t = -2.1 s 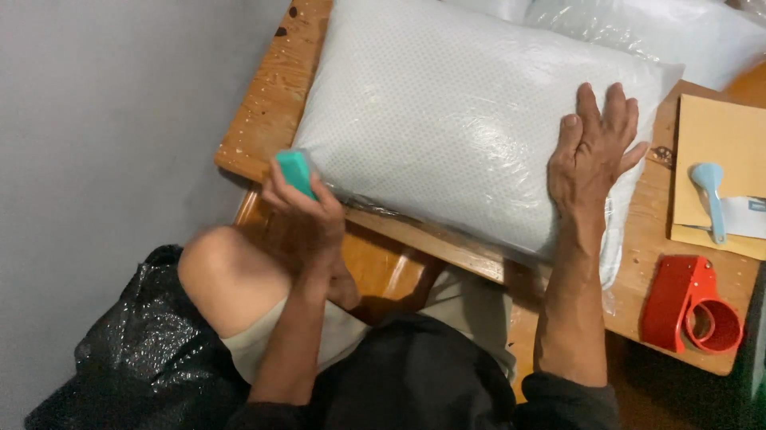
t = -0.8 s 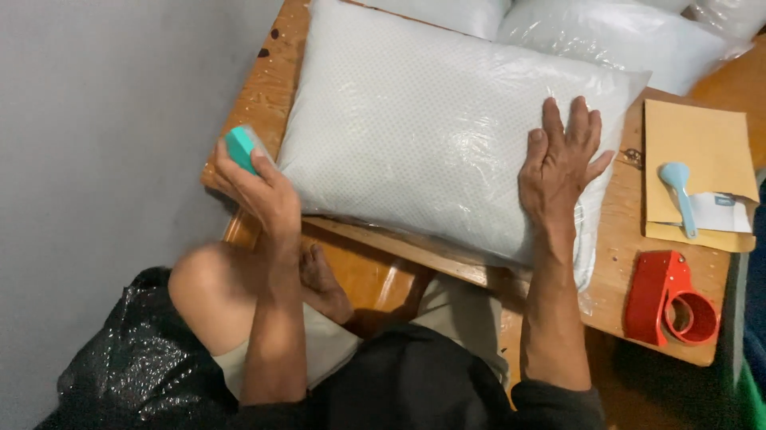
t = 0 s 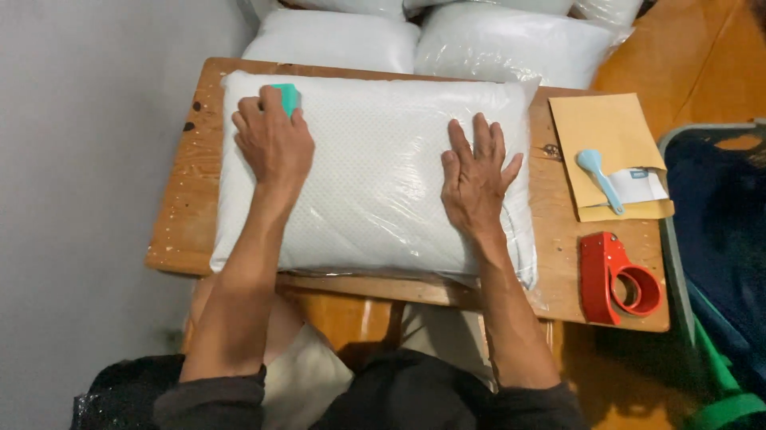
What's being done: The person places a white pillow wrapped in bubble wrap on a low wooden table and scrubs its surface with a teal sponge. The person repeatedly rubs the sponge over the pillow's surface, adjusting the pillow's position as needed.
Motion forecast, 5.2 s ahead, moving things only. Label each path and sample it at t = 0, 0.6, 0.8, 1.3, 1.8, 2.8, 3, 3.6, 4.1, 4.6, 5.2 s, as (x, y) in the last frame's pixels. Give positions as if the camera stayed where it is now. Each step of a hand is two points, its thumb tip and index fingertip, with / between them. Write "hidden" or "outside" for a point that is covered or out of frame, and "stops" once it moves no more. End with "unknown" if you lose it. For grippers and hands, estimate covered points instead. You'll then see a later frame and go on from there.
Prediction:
teal sponge brush: (284, 100) (218, 100) (428, 139) (237, 118) (223, 201) (356, 92) (275, 84) (209, 95) (412, 91) (277, 73) (343, 52)
white plastic-wrapped pillow: (375, 177) (375, 174) (371, 173) (378, 176) (369, 183) (371, 190) (373, 187) (377, 183) (372, 183) (377, 191) (378, 193)
left hand: (297, 117)/(277, 103) (240, 110)/(218, 99) (427, 157)/(420, 130) (256, 134)/(229, 124) (221, 178)/(227, 175) (365, 114)/(353, 91) (287, 99)/(267, 87) (225, 106)/(210, 100) (419, 116)/(419, 95) (281, 84)/(267, 77) (338, 56)/(331, 60)
right hand: (449, 152)/(450, 126) (449, 152)/(451, 125) (449, 153)/(453, 125) (450, 153)/(453, 125) (445, 167)/(506, 140) (475, 185)/(508, 156) stops

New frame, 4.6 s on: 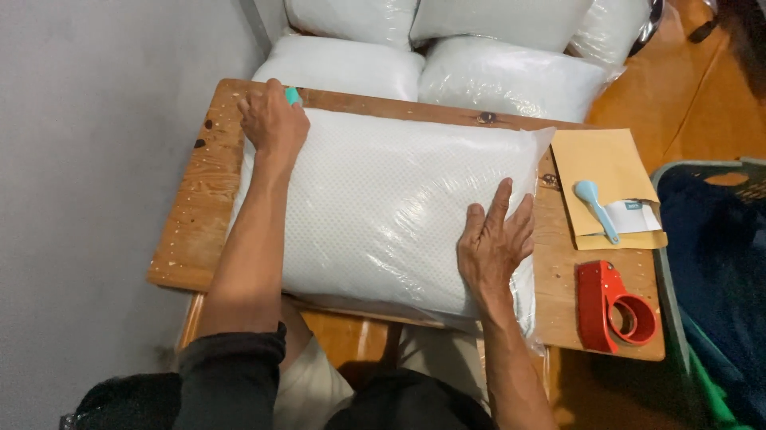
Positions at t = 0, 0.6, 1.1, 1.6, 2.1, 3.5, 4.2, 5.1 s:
teal sponge brush: (291, 97) (361, 79) (304, 71) (248, 63) (264, 94) (259, 93) (233, 132) (217, 230)
left hand: (295, 107)/(281, 101) (351, 84)/(344, 88) (353, 98)/(340, 99) (252, 81)/(229, 53) (260, 98)/(263, 92) (260, 98)/(259, 82) (249, 143)/(239, 112) (228, 240)/(224, 207)

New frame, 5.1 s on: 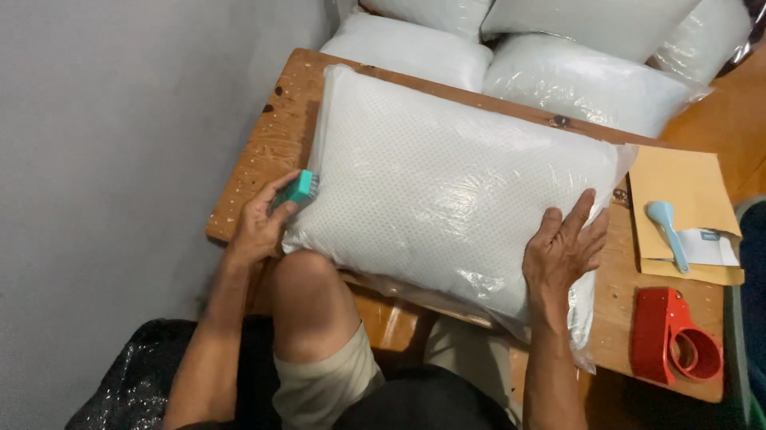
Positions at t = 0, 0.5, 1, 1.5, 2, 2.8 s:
teal sponge brush: (298, 189) (284, 248) (463, 333) outside (736, 206) (750, 218)
white plastic-wrapped pillow: (455, 198) (453, 202) (493, 212) (497, 219) (480, 208) (506, 200)
left hand: (295, 203)/(296, 170) (274, 257)/(282, 222) (421, 326)/(437, 279) (512, 247)/(520, 175) (485, 242)/(499, 169) (490, 235)/(495, 160)
right hand: (556, 211)/(592, 192) (556, 211)/(594, 192) (508, 304)/(538, 256) (636, 257)/(647, 230) (683, 206)/(701, 191) outside

